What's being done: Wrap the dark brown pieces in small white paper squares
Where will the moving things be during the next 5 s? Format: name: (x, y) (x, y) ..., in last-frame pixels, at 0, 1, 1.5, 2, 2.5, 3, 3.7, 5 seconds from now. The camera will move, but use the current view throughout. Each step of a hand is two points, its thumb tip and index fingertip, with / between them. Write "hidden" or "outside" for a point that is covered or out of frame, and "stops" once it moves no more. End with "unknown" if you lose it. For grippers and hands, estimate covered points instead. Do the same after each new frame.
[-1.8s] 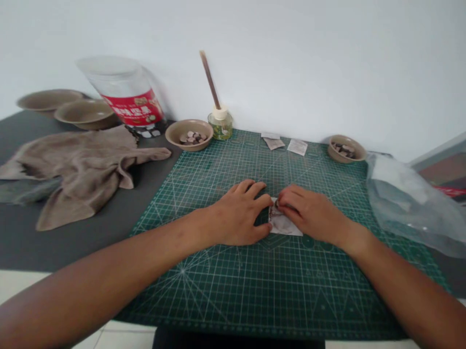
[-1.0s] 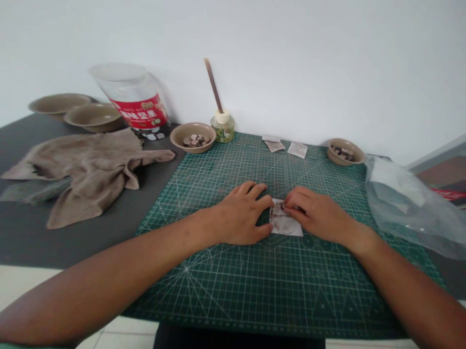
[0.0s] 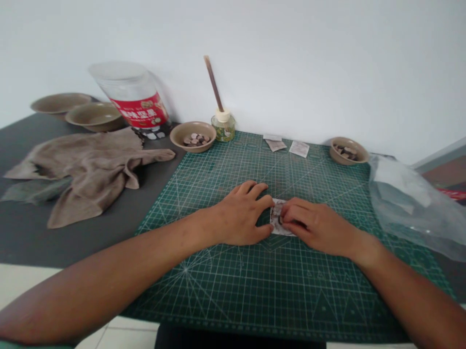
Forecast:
small dark brown piece: (280, 219) (291, 218) (281, 221) (287, 204) (275, 217) (290, 210) (290, 206) (279, 226)
right hand: (290, 221)/(288, 224) (292, 220)/(294, 223) (293, 222)/(292, 223) (289, 213)/(290, 215) (284, 220)/(283, 221) (292, 216)/(293, 219) (291, 215)/(294, 218) (288, 226)/(287, 230)

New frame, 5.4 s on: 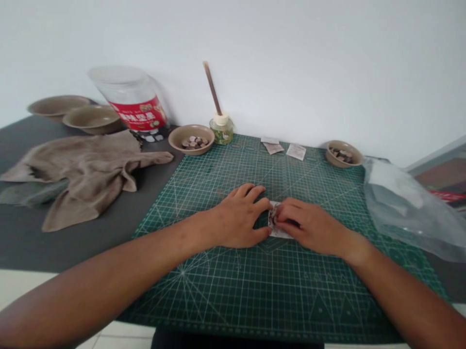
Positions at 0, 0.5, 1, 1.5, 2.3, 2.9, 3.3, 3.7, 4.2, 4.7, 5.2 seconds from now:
small dark brown piece: (274, 220) (288, 205) (282, 231) (279, 206) (285, 202) (278, 213) (280, 209) (283, 208) (287, 229) (282, 207) (289, 219)
right hand: (285, 222)/(286, 226) (289, 214)/(291, 217) (285, 229)/(288, 232) (287, 214)/(289, 217) (289, 212)/(291, 215) (287, 220)/(287, 223) (288, 216)/(287, 218) (289, 218)/(290, 221) (289, 230)/(292, 233) (291, 215)/(290, 217) (289, 222)/(290, 226)

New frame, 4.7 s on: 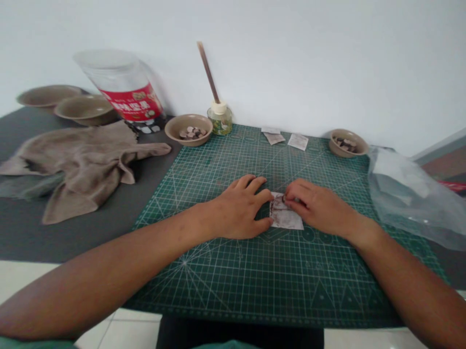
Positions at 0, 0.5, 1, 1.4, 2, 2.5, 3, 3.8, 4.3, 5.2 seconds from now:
small dark brown piece: (283, 199) (290, 210) (279, 208) (282, 201) (282, 218) (287, 193) (285, 221) (282, 199) (289, 213) (279, 201)
right hand: (292, 206)/(291, 208) (290, 213)/(292, 217) (288, 211)/(287, 213) (291, 206)/(291, 209) (290, 218)/(291, 220) (291, 202)/(291, 203) (289, 219)/(291, 223) (290, 205)/(291, 207) (290, 218)/(295, 221) (288, 206)/(288, 207)

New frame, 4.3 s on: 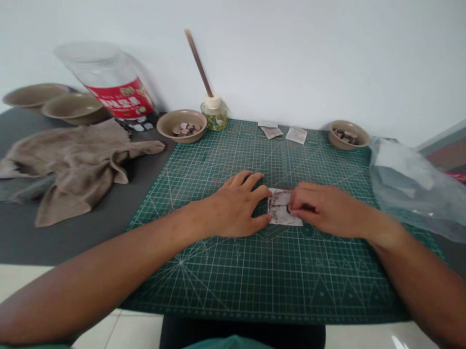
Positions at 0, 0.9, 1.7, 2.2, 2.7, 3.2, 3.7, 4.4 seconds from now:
small dark brown piece: (288, 208) (278, 196) (287, 191) (280, 216) (284, 189) (287, 216) (281, 194) (285, 190)
right hand: (289, 213)/(294, 216) (287, 201)/(287, 202) (289, 202)/(291, 204) (286, 213)/(288, 216) (290, 200)/(289, 202) (291, 213)/(290, 216) (290, 202)/(288, 203) (292, 200)/(291, 197)

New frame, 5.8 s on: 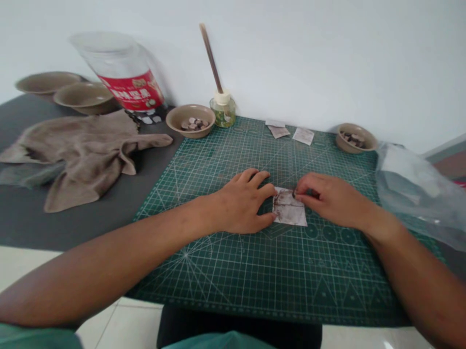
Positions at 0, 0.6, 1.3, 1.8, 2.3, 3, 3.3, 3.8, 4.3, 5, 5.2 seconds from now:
small dark brown piece: (294, 194) (274, 247) (300, 192) (302, 191) (298, 189) (301, 197) (299, 205) (306, 196) (300, 199) (300, 203) (299, 204)
left hand: (275, 217)/(277, 194) (274, 218)/(275, 195) (297, 203)/(296, 184) (303, 199)/(302, 185) (294, 193)/(301, 188) (306, 209)/(303, 202) (304, 193)/(298, 203) (295, 191)/(292, 191) (299, 211)/(308, 195) (302, 210)/(305, 202) (302, 211)/(303, 206)
right hand: (297, 203)/(298, 204) (283, 257)/(277, 256) (305, 197)/(308, 197) (313, 197)/(316, 199) (312, 195)/(309, 197) (308, 206)/(311, 206) (310, 209)/(309, 208) (313, 200)/(313, 200) (307, 201)/(306, 200) (305, 204)/(301, 209) (298, 205)/(298, 209)

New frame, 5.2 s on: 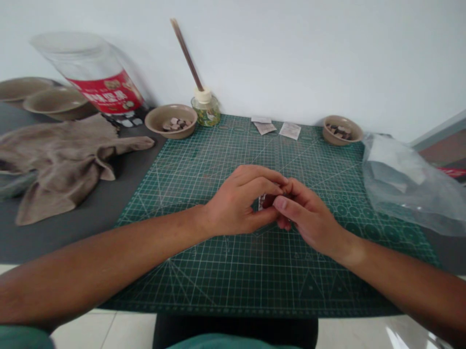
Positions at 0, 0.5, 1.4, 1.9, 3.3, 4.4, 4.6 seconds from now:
small dark brown piece: (277, 199) (282, 200) (279, 206) (276, 211) (286, 199) (292, 193) (290, 192)
left hand: (281, 205)/(281, 201) (284, 215)/(287, 197) (286, 223)/(290, 203) (277, 224)/(288, 209) (270, 185)/(265, 184) (279, 207)/(290, 199) (276, 207)/(290, 204)
right hand: (274, 200)/(277, 204) (293, 196)/(280, 203) (288, 205)/(283, 200) (285, 213)/(290, 211) (294, 198)/(289, 192) (293, 194)/(291, 188) (293, 193)/(290, 189)

